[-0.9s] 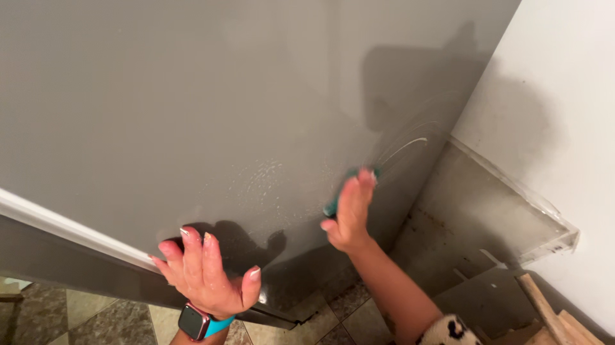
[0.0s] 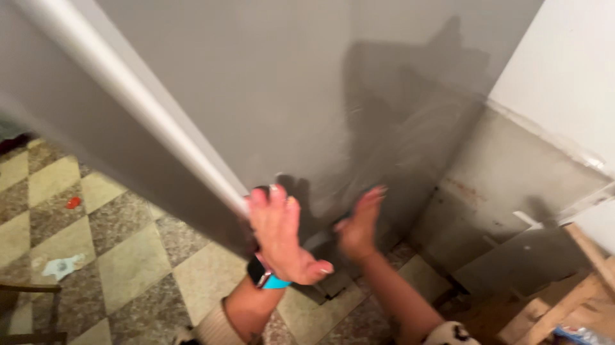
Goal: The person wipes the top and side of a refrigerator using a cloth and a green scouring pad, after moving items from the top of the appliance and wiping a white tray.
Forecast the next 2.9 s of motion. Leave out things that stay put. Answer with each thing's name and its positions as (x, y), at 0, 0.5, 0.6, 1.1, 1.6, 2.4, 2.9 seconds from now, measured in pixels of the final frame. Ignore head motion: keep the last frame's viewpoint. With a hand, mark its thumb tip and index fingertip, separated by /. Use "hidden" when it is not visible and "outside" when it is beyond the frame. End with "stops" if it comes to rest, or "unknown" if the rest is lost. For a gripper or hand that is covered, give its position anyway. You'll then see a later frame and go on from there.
green scouring pad: (354, 208) (341, 207) (322, 201) (332, 230) (403, 185) (437, 154) (448, 154)
left hand: (328, 274)/(290, 203) (294, 328)/(278, 226) (288, 327)/(278, 227) (320, 317)/(300, 252) (336, 288)/(311, 260) unknown
right hand: (342, 221)/(371, 189) (323, 224)/(359, 194) (305, 230)/(337, 195) (321, 242)/(350, 216) (399, 188)/(421, 173) (444, 150)/(464, 135) (451, 154)/(471, 139)

